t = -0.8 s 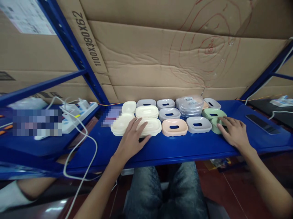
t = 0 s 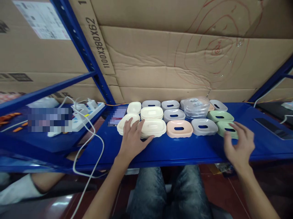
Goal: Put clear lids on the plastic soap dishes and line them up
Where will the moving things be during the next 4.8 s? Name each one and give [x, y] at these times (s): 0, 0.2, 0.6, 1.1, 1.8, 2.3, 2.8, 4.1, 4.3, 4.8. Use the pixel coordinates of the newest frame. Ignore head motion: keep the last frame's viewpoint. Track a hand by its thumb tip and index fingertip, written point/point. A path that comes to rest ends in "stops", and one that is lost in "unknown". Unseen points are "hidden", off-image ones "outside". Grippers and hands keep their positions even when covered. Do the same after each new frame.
pink slotted soap dish: [179, 128] [179, 128] [179, 128] [179, 128] [179, 128] [179, 128] [179, 128] [179, 128] [178, 129] [184, 123]
cream soap dish base: [153, 127] [153, 127] [153, 127] [153, 127] [153, 127] [153, 127] [153, 127] [153, 127] [153, 124] [153, 115]
left hand: [152, 135]/[146, 120] [151, 135]/[145, 120] [152, 136]/[145, 120] [153, 137]/[145, 121] [153, 136]/[145, 120] [153, 135]/[145, 119] [153, 135]/[145, 120] [149, 132]/[151, 131] [149, 131]/[151, 130] [149, 125]/[150, 123]
right hand: [226, 132]/[229, 119] [179, 138]/[179, 121] [164, 140]/[157, 127] [164, 140]/[160, 129] [163, 140]/[160, 128] [163, 140]/[160, 127] [164, 139]/[161, 127] [178, 138]/[174, 132] [177, 138]/[174, 132] [180, 133]/[180, 124]

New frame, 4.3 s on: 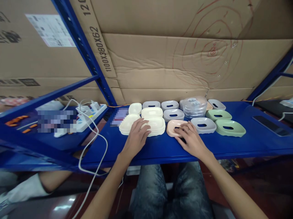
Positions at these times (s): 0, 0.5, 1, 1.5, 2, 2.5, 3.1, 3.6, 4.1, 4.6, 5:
pink slotted soap dish: [177, 128] [182, 121] [169, 108] [168, 113] [163, 119] [165, 121] [168, 122] [165, 105] [163, 106] [166, 108] [165, 109]
cream soap dish base: [153, 124] [153, 115] [157, 113] [157, 116] [153, 118] [164, 122] [166, 123] [164, 107] [164, 109] hidden hidden
clear lid with sticker: [194, 102] [194, 102] [194, 102] [194, 102] [194, 102] [194, 102] [194, 102] [194, 102] [193, 103] [170, 109] [168, 112]
left hand: [149, 131]/[151, 130] [149, 124]/[151, 122] [165, 120]/[164, 119] [161, 120]/[158, 109] [163, 120]/[160, 110] [162, 119]/[161, 112] [162, 118]/[163, 115] [161, 105]/[160, 101] [156, 102]/[162, 103] [159, 101]/[169, 105] [167, 108]/[168, 107]
right hand: [177, 136]/[174, 131] [179, 131]/[178, 123] [169, 124]/[167, 110] [174, 125]/[168, 113] [166, 132]/[160, 121] [173, 122]/[173, 112] [173, 121]/[173, 118] [185, 105]/[187, 98] [188, 108]/[193, 97] [168, 121]/[173, 100] [164, 123]/[168, 105]

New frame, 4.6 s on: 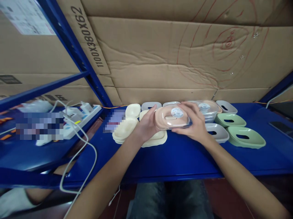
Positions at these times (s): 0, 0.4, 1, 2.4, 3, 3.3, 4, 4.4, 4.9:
pink slotted soap dish: [170, 117] [171, 120] [171, 121] [170, 122] [170, 119] [177, 127] [182, 137] stops
clear lid with sticker: [175, 116] [172, 118] [172, 118] [171, 120] [171, 118] [177, 125] [181, 135] [183, 133] [183, 133]
left hand: [161, 105]/[172, 109] [171, 114]/[172, 112] [171, 115]/[171, 113] [172, 118]/[169, 115] [170, 117]/[166, 112] [176, 125]/[173, 120] [179, 146]/[184, 131] [180, 144]/[182, 129] [171, 140]/[170, 121]
right hand: [171, 130]/[178, 105] [167, 132]/[172, 110] [167, 132]/[173, 110] [166, 135]/[171, 112] [177, 115]/[175, 107] [182, 123]/[179, 116] [187, 130]/[189, 127] [192, 136]/[190, 126] [212, 148]/[211, 138]

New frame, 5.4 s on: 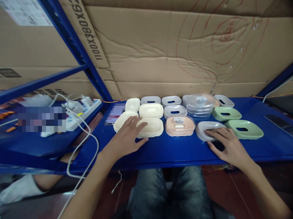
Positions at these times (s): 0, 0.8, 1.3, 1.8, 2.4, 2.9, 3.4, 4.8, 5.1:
lavender slotted soap dish: [210, 131] [219, 121] [167, 113] [167, 116] [162, 115] [161, 114] [160, 116] [159, 120] [160, 118]
cream soap dish base: [150, 127] [148, 117] [155, 119] [159, 128] [163, 115] [162, 115] hidden hidden hidden
clear lid with sticker: [201, 100] [201, 100] [201, 100] [201, 100] [200, 100] [202, 94] [168, 115] [166, 118] [166, 116]
left hand: [146, 137]/[148, 125] [151, 130]/[144, 109] [169, 133]/[163, 111] [166, 121]/[164, 110] [159, 119]/[160, 110] [155, 108]/[160, 108] [152, 105]/[163, 108] [161, 116]/[164, 112] [160, 116]/[162, 109]
right hand: [208, 141]/[204, 131] [209, 132]/[209, 121] [170, 129]/[164, 117] [167, 132]/[160, 126] [198, 104]/[203, 91] [196, 102]/[200, 89] [163, 128]/[163, 105] [161, 132]/[162, 109] [166, 124]/[166, 104]

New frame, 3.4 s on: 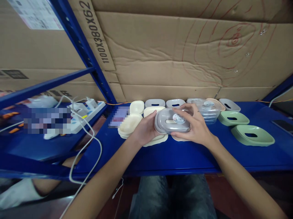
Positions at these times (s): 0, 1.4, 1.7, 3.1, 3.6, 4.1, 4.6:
lavender slotted soap dish: [170, 122] [171, 125] [172, 123] [227, 131] [217, 132] [219, 133] [219, 133]
cream soap dish base: [157, 139] [157, 139] [157, 139] [157, 139] [157, 139] [157, 139] [159, 132]
clear lid with sticker: [175, 119] [173, 123] [173, 122] [228, 128] [219, 130] [224, 131] [224, 131]
left hand: [158, 109]/[169, 112] [168, 121]/[170, 116] [167, 120]/[168, 113] [167, 119]/[165, 117] [168, 126]/[167, 124] [164, 131]/[164, 126] [157, 144]/[158, 132]
right hand: [170, 133]/[170, 109] [168, 137]/[169, 114] [173, 129]/[173, 109] [239, 118]/[235, 118] [218, 126]/[223, 121] [228, 117]/[230, 108] [244, 145]/[242, 136]

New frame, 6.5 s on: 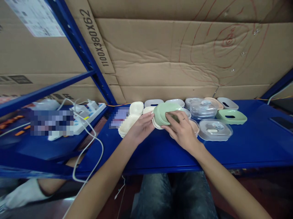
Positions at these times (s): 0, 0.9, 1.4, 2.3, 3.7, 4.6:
green slotted soap dish: [168, 114] [165, 116] [161, 116] [163, 120] [161, 120] [164, 134]
cream soap dish base: [156, 122] [153, 123] [161, 116] hidden hidden hidden
clear lid with sticker: [204, 104] [204, 104] [204, 104] [173, 112] [165, 118] [163, 129]
left hand: [158, 113]/[164, 111] [161, 122]/[162, 112] [159, 119]/[157, 111] [153, 108]/[162, 110] [159, 118]/[158, 109] [157, 131]/[156, 123]
right hand: [164, 126]/[162, 115] [162, 130]/[158, 121] [187, 111]/[184, 101] [169, 127]/[167, 104] [169, 119]/[169, 108] [188, 138]/[182, 126]

